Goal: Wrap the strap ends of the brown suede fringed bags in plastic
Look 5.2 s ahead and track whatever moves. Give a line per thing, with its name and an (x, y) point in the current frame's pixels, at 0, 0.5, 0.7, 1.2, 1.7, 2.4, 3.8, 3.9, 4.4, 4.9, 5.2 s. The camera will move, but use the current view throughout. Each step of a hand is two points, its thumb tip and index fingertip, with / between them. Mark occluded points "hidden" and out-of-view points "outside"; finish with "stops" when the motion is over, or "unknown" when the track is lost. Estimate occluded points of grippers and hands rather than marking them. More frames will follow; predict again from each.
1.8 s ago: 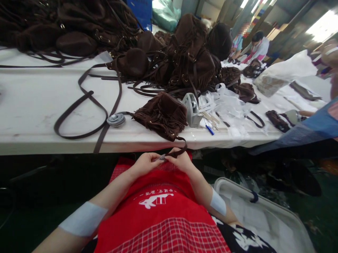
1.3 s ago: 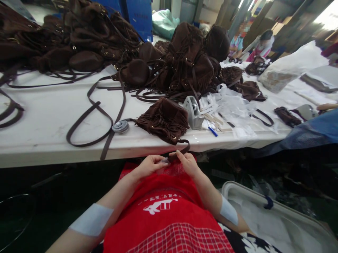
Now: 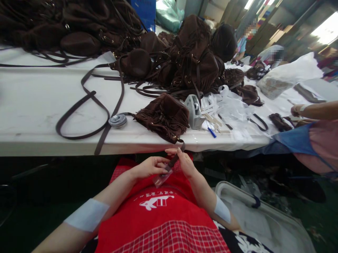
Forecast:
clear plastic sleeve: (162, 177) (163, 173) (164, 176) (167, 168) (172, 166) (168, 167) (171, 154) (170, 151) (171, 144) (168, 149) (168, 153)
left hand: (169, 173)/(172, 165) (170, 162)/(172, 159) (169, 171)/(170, 172) (170, 164)/(168, 175) (173, 171)/(172, 175) (174, 173)/(170, 176) (171, 150)/(169, 162) (170, 148)/(169, 158) (171, 142)/(169, 150) unknown
right hand: (179, 148)/(167, 152) (178, 149)/(166, 153) (178, 150)/(167, 154) (181, 149)/(169, 153) (182, 148)/(170, 152) (182, 147)/(170, 151) (180, 143)/(171, 145) (175, 145)/(168, 148) (175, 140)/(174, 146) (170, 148)/(168, 154) (179, 141)/(178, 146)

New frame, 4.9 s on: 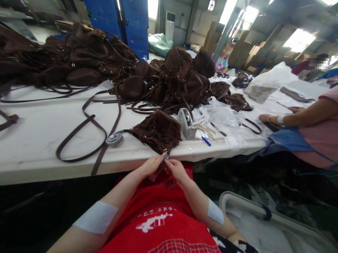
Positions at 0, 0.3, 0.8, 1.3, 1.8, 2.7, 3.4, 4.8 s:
brown suede fringed bag with buckle strap: (158, 131) (158, 128) (157, 128) (156, 127) (156, 127) (154, 122) stops
clear plastic sleeve: (163, 162) (163, 166) (157, 172) (157, 173) (163, 162) (146, 174) (149, 177) (158, 162)
right hand: (164, 161)/(164, 167) (173, 153)/(173, 157) (171, 154)/(167, 157) (169, 154)/(165, 158) (168, 150)/(169, 157) (173, 137)/(174, 144) (156, 158)/(152, 166) (167, 143)/(165, 151)

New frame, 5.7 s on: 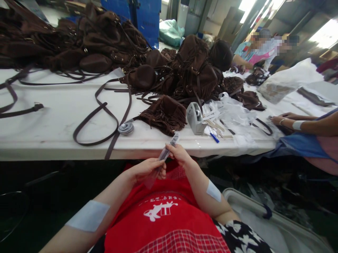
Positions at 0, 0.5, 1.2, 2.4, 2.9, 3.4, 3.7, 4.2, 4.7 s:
clear plastic sleeve: (163, 156) (164, 156) (164, 155) (161, 159) (162, 157) (165, 156) (164, 155) (170, 153) (172, 156)
left hand: (166, 159)/(166, 166) (164, 160)/(163, 169) (161, 165)/(160, 173) (154, 166)/(156, 173) (154, 165)/(154, 172) (158, 165)/(159, 170) (158, 165)/(158, 167) (159, 148)/(159, 151) (171, 151)/(169, 158)
right hand: (164, 145)/(167, 153) (164, 145)/(163, 151) (160, 152)/(159, 157) (167, 147)/(164, 152) (163, 153)/(160, 155) (166, 149)/(164, 154) (166, 160)/(166, 159) (167, 161)/(164, 161) (169, 164)/(170, 148)

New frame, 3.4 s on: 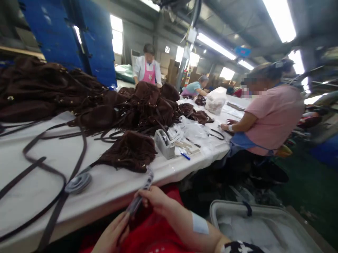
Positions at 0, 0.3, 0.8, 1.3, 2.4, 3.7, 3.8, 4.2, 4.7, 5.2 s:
brown suede fringed bag with buckle strap: (129, 151) (128, 154) (128, 154) (130, 154) (125, 157) (122, 157) (123, 156) (123, 157) (122, 158) (121, 159)
clear plastic sleeve: (138, 199) (136, 199) (142, 194) (146, 196) (144, 192) (145, 185) (146, 184) (149, 186) (150, 188) (146, 191)
left hand: (130, 216)/(134, 222) (131, 216)/(131, 219) (128, 194)/(129, 197) (143, 191)/(143, 200) (132, 195)/(127, 201) (134, 201)/(126, 208) (136, 201)/(129, 208) (138, 203)/(135, 206) (139, 207)/(140, 210) (132, 203)/(139, 199)
right hand: (139, 190)/(137, 197) (140, 204)/(140, 203) (141, 205)/(138, 206) (144, 208)/(141, 188) (142, 198)/(143, 190) (143, 199)/(141, 201) (144, 200)/(142, 202) (148, 201)/(145, 205) (149, 208)/(148, 214) (145, 209)/(141, 195)

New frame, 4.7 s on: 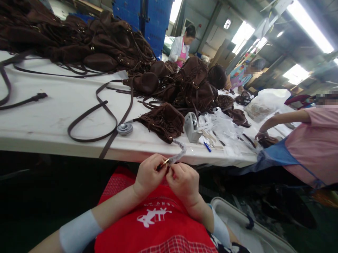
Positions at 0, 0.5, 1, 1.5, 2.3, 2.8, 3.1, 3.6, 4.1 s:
clear plastic sleeve: (177, 155) (175, 156) (169, 157) (167, 160) (171, 157) (165, 157) (163, 159) (161, 166) (169, 152)
left hand: (166, 164)/(166, 167) (164, 159)/(168, 159) (166, 153)/(166, 157) (164, 153)/(161, 162) (164, 160)/(160, 162) (158, 154)/(159, 152) (160, 151)/(160, 157) (170, 161)/(170, 162) (170, 157)/(172, 151)
right hand: (173, 169)/(171, 173) (170, 168)/(170, 156) (165, 167)/(167, 160) (164, 167)/(166, 167) (162, 168)/(162, 167) (166, 165)/(166, 164) (166, 165)/(163, 160) (165, 169)/(158, 162) (167, 158)/(168, 158)

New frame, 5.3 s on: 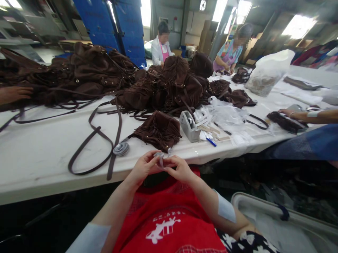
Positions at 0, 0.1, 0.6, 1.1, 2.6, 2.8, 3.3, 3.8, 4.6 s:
left hand: (161, 157)/(161, 153) (160, 155)/(161, 153) (162, 157)/(163, 159) (165, 157)/(163, 158) (160, 152)/(159, 156) (160, 152)/(161, 156) (163, 155)/(163, 156) (149, 151)/(149, 142) unknown
right hand: (165, 169)/(161, 163) (165, 172)/(161, 163) (168, 169)/(162, 161) (165, 162)/(166, 162) (168, 161)/(163, 153) (167, 162)/(162, 155) (164, 162)/(162, 155) (168, 164)/(165, 162) (167, 163)/(164, 159)

